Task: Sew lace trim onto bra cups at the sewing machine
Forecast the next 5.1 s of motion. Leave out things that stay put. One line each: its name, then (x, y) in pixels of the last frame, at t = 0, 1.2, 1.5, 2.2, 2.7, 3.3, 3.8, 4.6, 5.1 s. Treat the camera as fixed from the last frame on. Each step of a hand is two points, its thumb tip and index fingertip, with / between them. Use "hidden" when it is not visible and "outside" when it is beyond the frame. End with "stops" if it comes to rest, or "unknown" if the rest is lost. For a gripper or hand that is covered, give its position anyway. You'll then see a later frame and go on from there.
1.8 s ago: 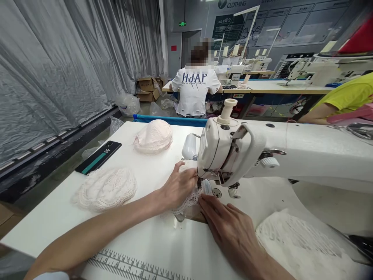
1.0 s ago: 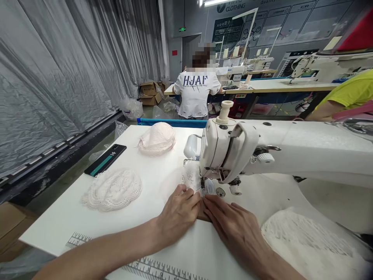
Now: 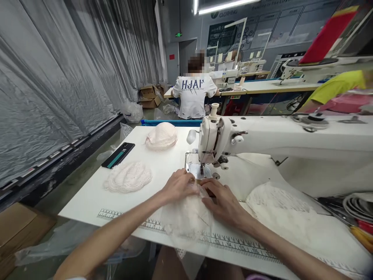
white lace and mesh cup panel: (186, 218) outside outside outside outside outside outside (172, 253) (195, 196)
left hand: (199, 192)/(194, 185) outside outside outside outside outside outside (194, 210)/(188, 213) (201, 180)/(199, 184)
right hand: (206, 194)/(202, 192) outside outside outside outside outside outside (198, 237)/(215, 260) (217, 190)/(204, 188)

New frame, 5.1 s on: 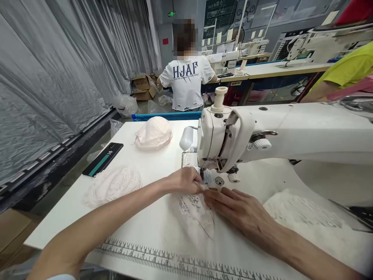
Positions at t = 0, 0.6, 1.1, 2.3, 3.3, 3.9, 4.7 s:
white lace and mesh cup panel: (192, 212) (196, 203) (194, 188) (190, 170) (160, 193) outside outside
left hand: (201, 190)/(198, 195) (185, 179)/(195, 183) (191, 176)/(196, 180) (191, 189)/(190, 197) (162, 212)/(160, 208) outside outside
right hand: (221, 205)/(204, 201) (220, 204)/(203, 199) (216, 203)/(202, 193) (213, 207)/(203, 199) (184, 242)/(173, 216) outside outside

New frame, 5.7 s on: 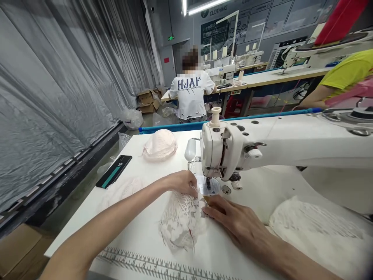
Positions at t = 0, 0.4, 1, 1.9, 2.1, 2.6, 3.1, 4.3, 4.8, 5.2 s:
white lace and mesh cup panel: (182, 219) (188, 208) (180, 201) (185, 182) (183, 180) (184, 180) (185, 178) hidden (301, 245) (311, 242)
white lace and mesh cup panel: (312, 229) (312, 229) (312, 229) (312, 229) (312, 229) (312, 229) (312, 229) (306, 223) (361, 228) (226, 233)
left hand: (197, 197)/(192, 192) (193, 176)/(196, 182) (204, 201)/(207, 197) (205, 185)/(205, 189) (204, 186)/(207, 189) (206, 194)/(213, 197) (204, 193)/(210, 197) unknown
right hand: (221, 213)/(206, 212) (221, 210)/(206, 208) (228, 211)/(216, 215) (230, 206)/(212, 201) (230, 207)/(213, 202) (231, 214)/(213, 209) (229, 213)/(212, 204) (294, 250)/(301, 249) unknown

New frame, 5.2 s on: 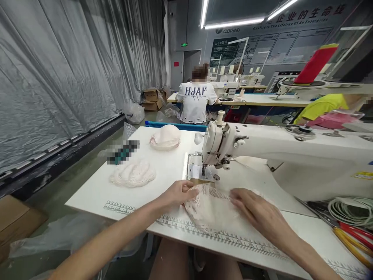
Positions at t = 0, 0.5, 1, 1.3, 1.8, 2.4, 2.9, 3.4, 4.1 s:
white lace and mesh cup panel: (270, 215) (279, 212) stops
white lace and mesh cup panel: (213, 208) (215, 208) (210, 228) (212, 245) (218, 255) (211, 207) (210, 204) (206, 188) (208, 178)
left hand: (201, 190)/(195, 185) (206, 196)/(208, 184) (218, 213)/(215, 209) (219, 233)/(211, 227) (215, 244)/(211, 240) (203, 190)/(205, 186) (201, 180)/(208, 183) (201, 175)/(201, 177) (210, 195)/(207, 189)
right hand: (237, 200)/(233, 196) (216, 193)/(213, 179) (216, 206)/(216, 208) (219, 217)/(226, 226) (229, 240)/(229, 244) (220, 191)/(212, 185) (211, 193)/(206, 189) (213, 179)/(208, 175) (212, 206)/(208, 189)

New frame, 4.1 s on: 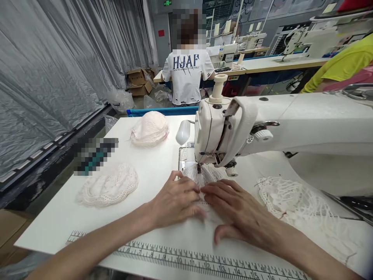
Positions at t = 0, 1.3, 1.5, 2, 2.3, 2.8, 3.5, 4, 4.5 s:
white lace and mesh cup panel: (202, 185) (204, 185) (203, 184) (203, 180) (196, 168) (194, 162) (194, 160) (189, 162) (189, 180)
left hand: (207, 209)/(201, 198) (198, 198)/(201, 205) (198, 198)/(200, 205) (203, 204)/(202, 202) (201, 187)/(201, 183) (198, 179)/(199, 177) (190, 179)/(197, 180) (181, 176)/(185, 182) (188, 221)/(196, 205)
right hand: (209, 229)/(203, 198) (215, 209)/(209, 215) (215, 210)/(208, 214) (208, 223)/(204, 206) (206, 203)/(203, 181) (207, 195)/(202, 175) (211, 189)/(207, 181) (200, 203)/(200, 181) (210, 199)/(202, 191)

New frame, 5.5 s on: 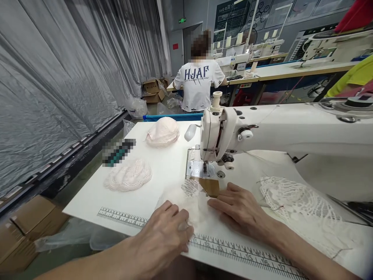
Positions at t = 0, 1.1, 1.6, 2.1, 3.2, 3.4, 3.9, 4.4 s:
white lace and mesh cup panel: (184, 202) (183, 210) (183, 210) (181, 210) (190, 198) (193, 180) (189, 168) (185, 161)
left hand: (189, 244)/(189, 235) (200, 182)/(205, 174) (200, 182)/(204, 176) (200, 183)/(204, 176) (195, 180)/(196, 184) (195, 171)/(200, 173) (195, 164)/(197, 170) (202, 180)/(206, 183)
right hand: (216, 203)/(211, 206) (222, 197)/(217, 202) (222, 196)/(217, 202) (222, 199)/(215, 202) (212, 200)/(208, 193) (210, 191)/(208, 184) (210, 187)/(208, 180) (213, 192)/(209, 186)

